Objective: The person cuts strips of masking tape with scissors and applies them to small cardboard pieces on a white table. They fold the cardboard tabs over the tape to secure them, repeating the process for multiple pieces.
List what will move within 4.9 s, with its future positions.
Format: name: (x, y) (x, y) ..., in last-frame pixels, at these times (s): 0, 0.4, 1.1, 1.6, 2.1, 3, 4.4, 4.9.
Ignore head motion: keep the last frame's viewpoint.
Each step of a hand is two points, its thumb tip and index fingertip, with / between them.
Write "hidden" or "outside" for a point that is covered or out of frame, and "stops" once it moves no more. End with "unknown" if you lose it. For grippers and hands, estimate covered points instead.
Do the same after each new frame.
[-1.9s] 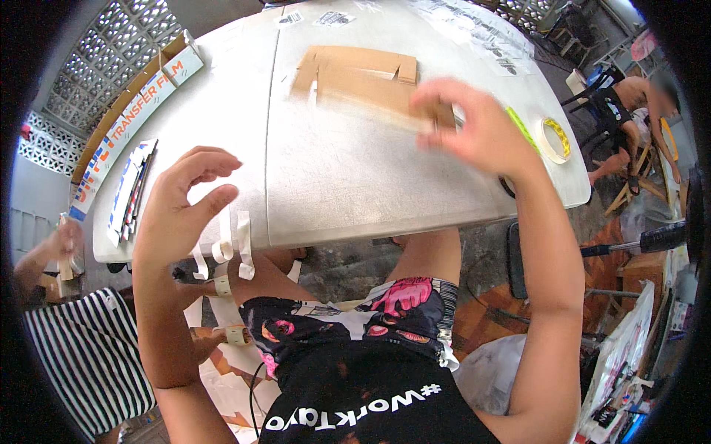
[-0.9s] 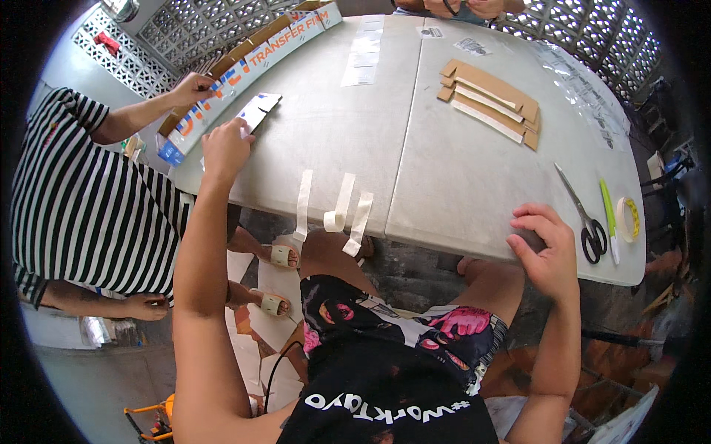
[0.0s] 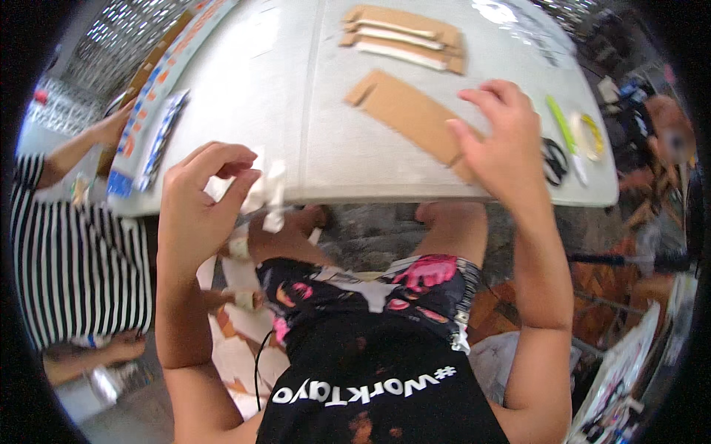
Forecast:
slit brown cardboard piece: (416, 120) (413, 119) (430, 137) (422, 159) (414, 159) (416, 184) (428, 156) (428, 156)
strip of masking tape: (276, 198) (269, 197) (462, 205) (459, 199) (457, 178) (444, 208) (435, 201) (430, 204)
left hand: (257, 183)/(253, 166) (268, 231)/(261, 228) (389, 146)/(404, 115) (418, 211)/(431, 188) (400, 277)/(395, 266) (399, 226)/(426, 177) (393, 200)/(399, 191) (362, 211)/(375, 195)
right hand: (455, 123)/(465, 102) (374, 208)/(375, 185) (473, 227)/(463, 209) (470, 219)/(463, 205) (471, 192)/(465, 177) (460, 223)/(455, 212) (474, 209)/(476, 198) (491, 211)/(486, 195)

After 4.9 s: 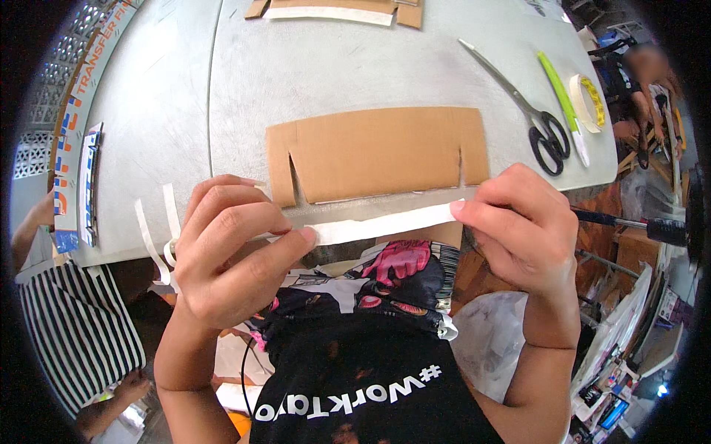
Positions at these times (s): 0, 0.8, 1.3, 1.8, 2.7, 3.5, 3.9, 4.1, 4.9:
strip of masking tape: (384, 224) (379, 195) (385, 174) (386, 186) (388, 207) (393, 210) (391, 212) (394, 201) (388, 194)
left hand: (295, 250)/(303, 235) (297, 223)/(296, 205) (279, 191)/(265, 177) (279, 192)/(294, 177) (298, 240)/(310, 218) (301, 240)/(311, 220) (304, 242)/(313, 223) (303, 225)/(305, 210) (295, 215)/(301, 211)
right hand: (470, 220)/(462, 208) (461, 198)/(461, 187) (478, 170)/(486, 162) (470, 192)/(468, 182) (474, 216)/(463, 185) (471, 220)/(469, 191) (475, 224)/(470, 194) (473, 196)/(472, 184) (472, 180)/(469, 174)

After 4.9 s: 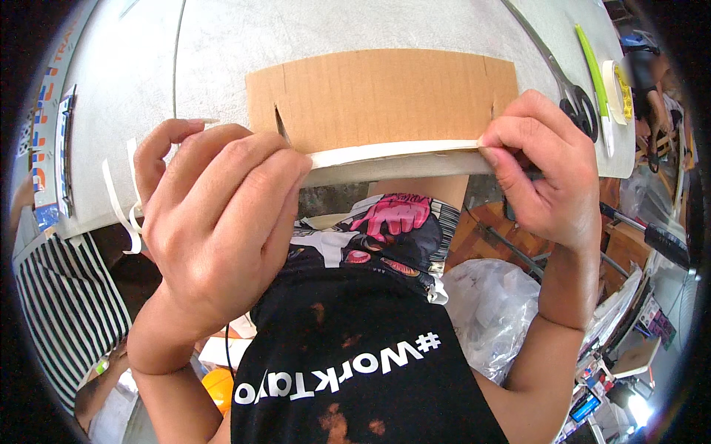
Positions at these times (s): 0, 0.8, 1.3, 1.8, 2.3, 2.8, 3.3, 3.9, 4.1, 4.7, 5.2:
slit brown cardboard piece: (383, 102) (383, 102) (405, 95) (400, 95) (400, 96) (407, 75) (379, 75) (401, 80) (392, 75) (403, 83) (380, 94)
strip of masking tape: (392, 149) (395, 158) (406, 156) (404, 153) (395, 155) (405, 128) (378, 125) (400, 128) (390, 123) (397, 128) (376, 147)
left hand: (274, 169)/(280, 165) (276, 196)/(285, 168) (366, 128)/(334, 116) (334, 131)/(299, 120) (328, 142)/(301, 114) (335, 162)/(334, 133) (332, 138)/(331, 128) (342, 144)/(334, 127) (332, 135)/(324, 123) (328, 137)/(312, 129) (245, 133)/(233, 98)
right hand: (493, 145)/(491, 138) (496, 162)/(498, 148) (438, 127)/(473, 110) (461, 129)/(496, 106) (474, 134)/(499, 107) (464, 149)/(495, 111) (413, 111)/(421, 97) (479, 102)/(485, 74) (458, 114)/(478, 74) (465, 155)/(478, 77) (478, 162)/(477, 102)

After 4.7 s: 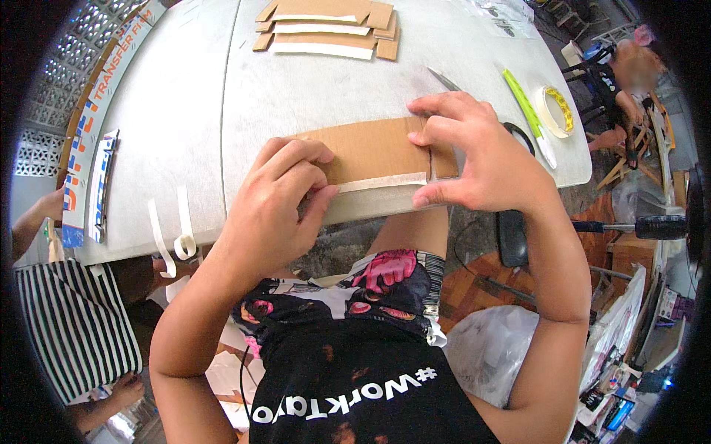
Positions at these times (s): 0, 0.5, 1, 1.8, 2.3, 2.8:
slit brown cardboard piece: (327, 10) (327, 10) (327, 10) (327, 10) (329, 12) (319, 23)
slit brown cardboard piece: (370, 153) (355, 161) outside (350, 1) outside (364, 14)
strip of masking tape: (369, 183) (355, 195) outside (342, 9) (360, 3) (360, 21)
left hand: (326, 194)/(315, 188) (271, 190)/(264, 166) (177, 233)/(165, 220) (210, 97)/(211, 69) (269, 32)/(294, 20) (148, 70)/(150, 53)
right hand: (421, 196)/(424, 139) (432, 200)/(421, 157) (396, 13)/outside (391, 31)/(397, 7) (402, 28)/(409, 10) (462, 79)/(458, 43)

